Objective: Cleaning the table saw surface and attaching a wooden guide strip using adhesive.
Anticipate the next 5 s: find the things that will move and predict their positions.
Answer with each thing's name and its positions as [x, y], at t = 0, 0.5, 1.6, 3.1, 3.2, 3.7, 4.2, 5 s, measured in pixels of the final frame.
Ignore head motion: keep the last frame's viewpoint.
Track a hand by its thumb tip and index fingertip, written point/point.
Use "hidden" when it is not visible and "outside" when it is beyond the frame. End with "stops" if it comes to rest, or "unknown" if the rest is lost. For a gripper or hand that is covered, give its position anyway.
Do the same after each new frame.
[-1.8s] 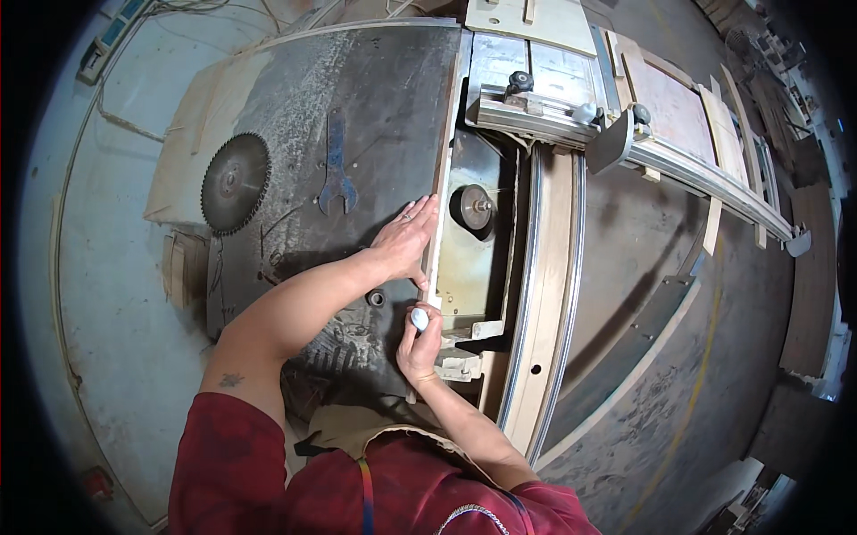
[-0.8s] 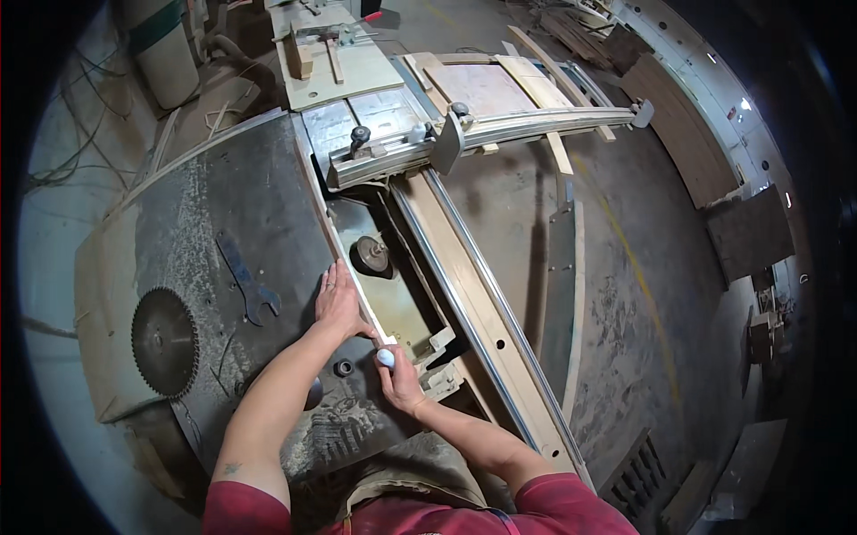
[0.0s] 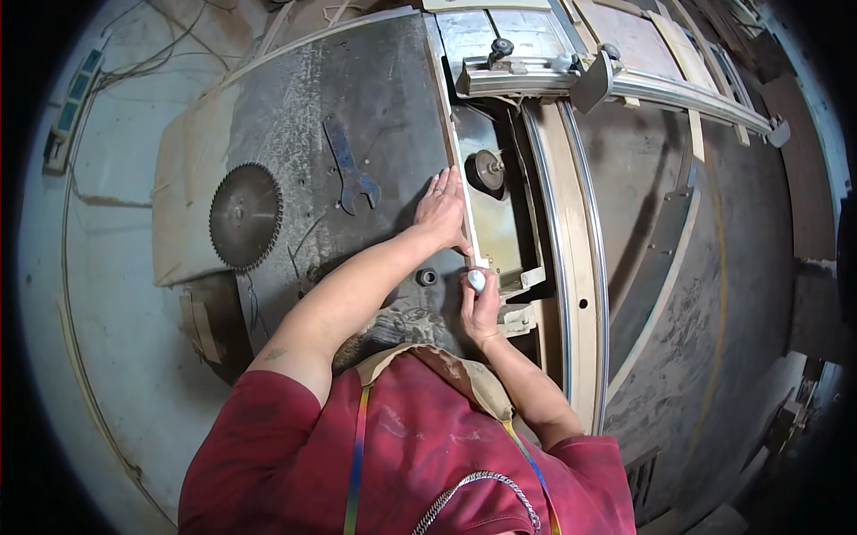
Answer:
small white glue bottle: [475, 280] [501, 256] [411, 151] [430, 155] [431, 151] [435, 142] [443, 157] [445, 162]
left hand: [473, 251]/[463, 178] [477, 246]/[468, 175] [415, 154]/[418, 154] [433, 159]/[429, 159] [435, 155]/[430, 155] [434, 144]/[434, 143] [439, 166]/[437, 165] [438, 172]/[438, 169]
right hand: [476, 278]/[481, 271] [496, 257]/[502, 251] [470, 157]/[467, 136] [484, 202]/[466, 146] stops

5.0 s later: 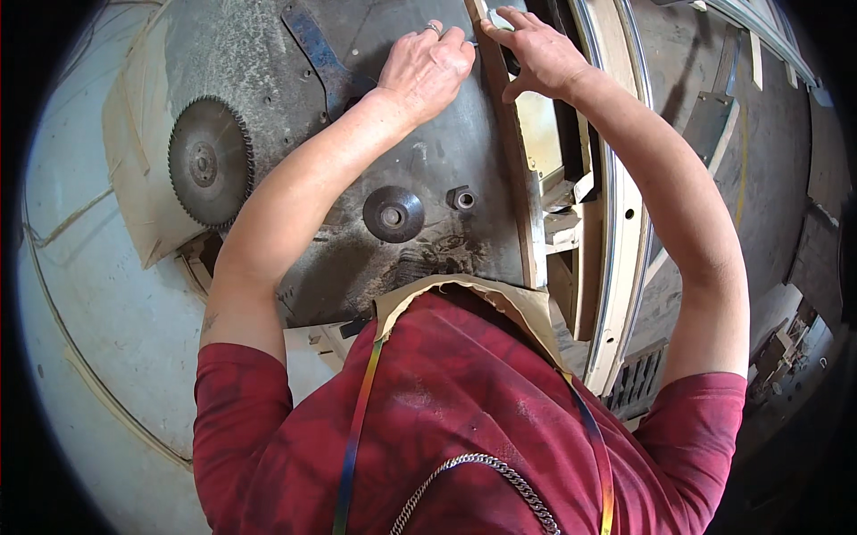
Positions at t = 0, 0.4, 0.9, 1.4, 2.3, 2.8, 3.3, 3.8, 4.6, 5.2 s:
small white glue bottle: [469, 47] [472, 60] [479, 85] [482, 101] [487, 131] [490, 141] [499, 137] [471, 149] [381, 8] outside
left hand: [460, 60]/[459, 56] [462, 77]/[465, 73] [469, 106]/[471, 102] unknown

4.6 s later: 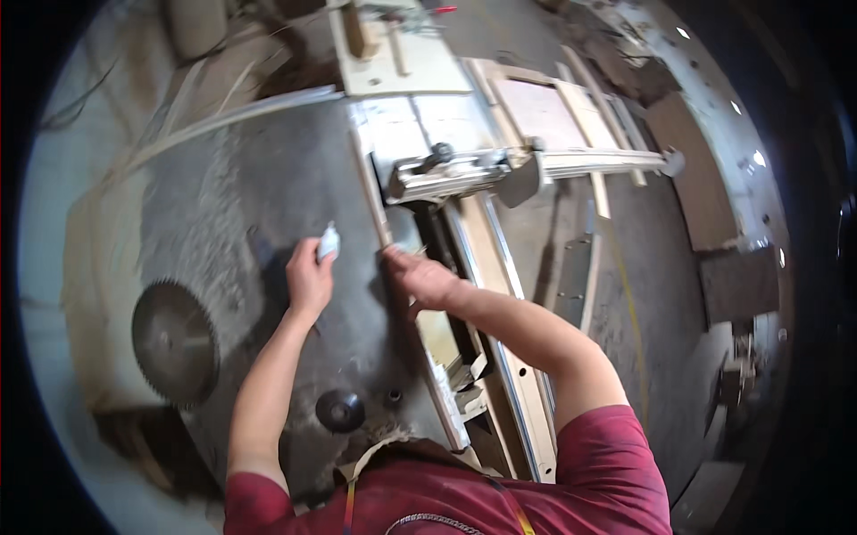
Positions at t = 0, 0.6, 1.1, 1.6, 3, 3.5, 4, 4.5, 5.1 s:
small white glue bottle: [328, 243] [322, 231] [327, 230] [327, 230] [327, 230] [329, 231] [341, 187] [352, 169] hidden
left hand: [339, 252]/[332, 245] [330, 242]/[320, 236] [398, 263]/[401, 238] [399, 258]/[395, 232] [408, 278]/[388, 250] [341, 237]/[328, 220] [342, 193]/[333, 191] [352, 168]/[344, 167] [356, 165]/[356, 164]
right hand: [420, 313]/[409, 277] [423, 318]/[408, 276] [427, 317]/[408, 271] [430, 306]/[409, 256] [405, 244]/[390, 200] stops

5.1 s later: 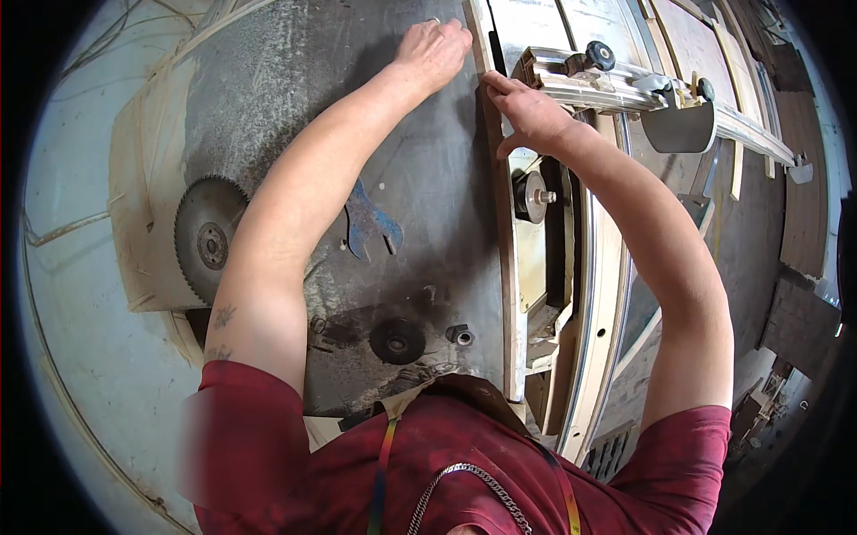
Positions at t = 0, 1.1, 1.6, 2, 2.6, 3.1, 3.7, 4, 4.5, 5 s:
left hand: [461, 43]/[461, 42] [459, 80]/[463, 76] [465, 89]/[467, 86] [465, 102]/[466, 99] [466, 119]/[469, 115] [467, 130]/[470, 126] [471, 147]/[473, 142] [470, 160]/[471, 156] [472, 165]/[471, 161] [470, 176]/[471, 172]

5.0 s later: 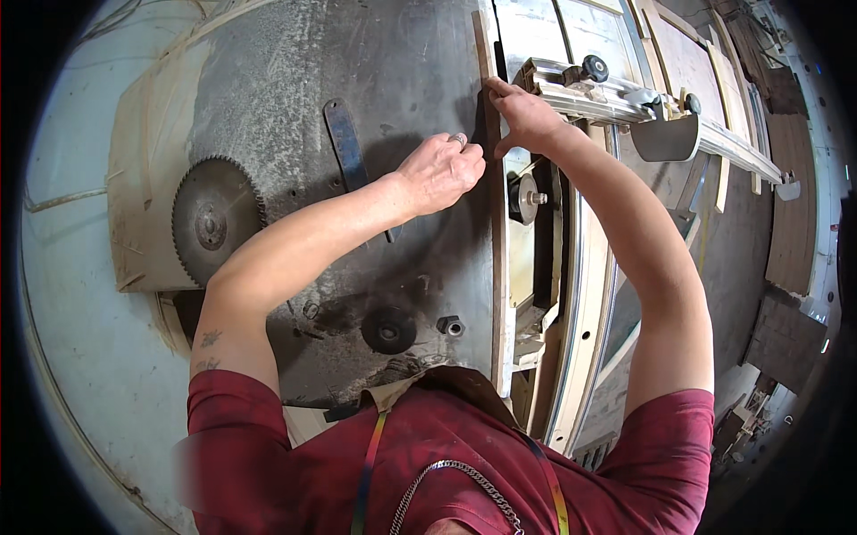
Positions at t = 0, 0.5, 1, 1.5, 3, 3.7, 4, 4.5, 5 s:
small white glue bottle: hidden hidden [440, 144] [398, 74] [382, 71] [382, 71] [382, 71] [382, 71] [405, 49]
left hand: [469, 172]/[470, 169] [468, 175]/[467, 172] [446, 153]/[442, 143] [411, 83]/[400, 64] [510, 157]/[506, 89] [514, 167]/[504, 91] [512, 168]/[504, 94] [412, 121]/[392, 112] [422, 59]/[404, 53]
right hand: [509, 151]/[504, 107] [510, 152]/[504, 98] [510, 154]/[509, 114] [513, 152]/[507, 102] [525, 117]/[526, 95] [510, 76]/[499, 35] stops

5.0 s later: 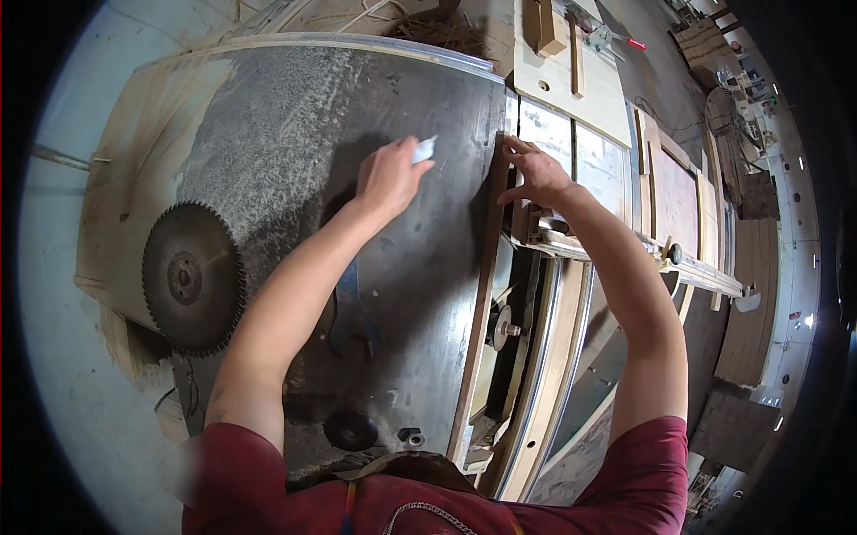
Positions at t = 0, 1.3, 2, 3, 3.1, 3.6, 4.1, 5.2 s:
small white glue bottle: [422, 151] [483, 140] [485, 156] [481, 175] [481, 176] [445, 154] [329, 134] [325, 130]
left hand: [435, 167]/[419, 155] [477, 137]/[480, 135] [480, 154]/[480, 151] [479, 171]/[476, 171] [478, 173]/[475, 172] [448, 165]/[442, 155] [340, 138]/[328, 130] [485, 339]/[497, 293]

